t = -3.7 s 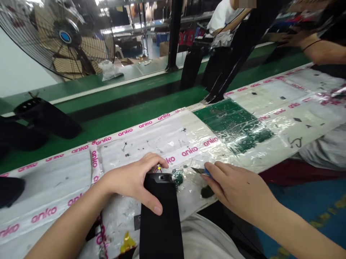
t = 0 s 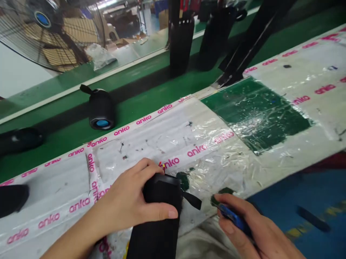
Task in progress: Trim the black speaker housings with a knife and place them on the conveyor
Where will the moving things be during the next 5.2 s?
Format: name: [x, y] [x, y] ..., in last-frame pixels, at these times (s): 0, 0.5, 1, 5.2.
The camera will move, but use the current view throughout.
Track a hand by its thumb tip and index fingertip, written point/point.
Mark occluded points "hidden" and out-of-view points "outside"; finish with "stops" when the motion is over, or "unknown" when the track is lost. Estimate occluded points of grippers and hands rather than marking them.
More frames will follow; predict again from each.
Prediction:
blue utility knife: hidden [198, 201] [188, 206] hidden
black speaker housing: [158, 219] [161, 222] [159, 229] [118, 207]
left hand: [177, 212]/[168, 179] [176, 228]/[169, 180] [175, 219]/[164, 196] [41, 191]/[23, 197]

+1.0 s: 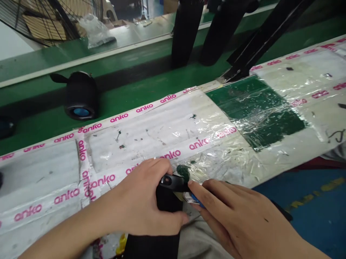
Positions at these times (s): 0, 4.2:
black speaker housing: [159, 222] [111, 198]
left hand: [177, 211]/[166, 188] [16, 180]/outside

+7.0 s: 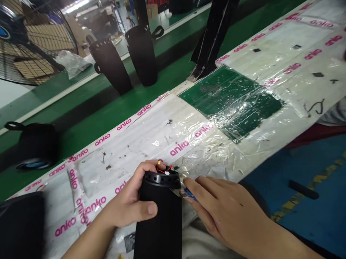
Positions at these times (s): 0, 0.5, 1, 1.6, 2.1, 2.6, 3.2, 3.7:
blue utility knife: [188, 192] [198, 189] [209, 207] [188, 196] [202, 195] [180, 186] [184, 195] [177, 194]
black speaker housing: [159, 219] [168, 219] [180, 226] [163, 220] [163, 217] [152, 225] [148, 222] [148, 217]
left hand: [159, 207]/[161, 174] [178, 231]/[175, 173] [189, 227]/[168, 194] [173, 208]/[162, 185] [176, 214]/[165, 183] [165, 222]/[158, 183] [159, 216]/[156, 179] [157, 215]/[159, 177]
right hand: [193, 193]/[183, 183] [203, 188]/[196, 189] [213, 213]/[200, 196] [219, 220]/[187, 188] [201, 202]/[184, 182] [196, 196]/[177, 183] [199, 206]/[174, 188] [201, 201]/[178, 185]

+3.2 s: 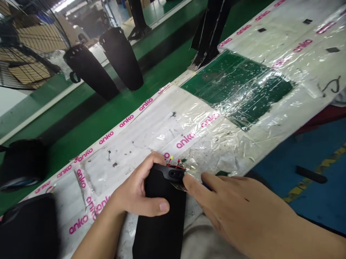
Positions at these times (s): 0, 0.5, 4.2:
blue utility knife: [195, 187] [188, 186] [242, 174]
black speaker housing: [161, 216] [159, 210] [86, 84]
black speaker housing: [92, 72] [92, 72] [174, 227]
left hand: [172, 209]/[165, 173] [170, 208]/[168, 170] [176, 221]/[169, 168]
right hand: [211, 196]/[184, 180] [213, 191]/[188, 177] [234, 180]/[221, 166]

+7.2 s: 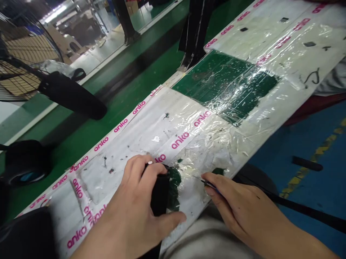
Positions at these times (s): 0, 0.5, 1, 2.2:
black speaker housing: [149, 216] [155, 223] [152, 219] [156, 217]
left hand: [165, 201]/[166, 171] [166, 223]/[168, 171] [148, 206]/[173, 166] [166, 209]/[167, 157]

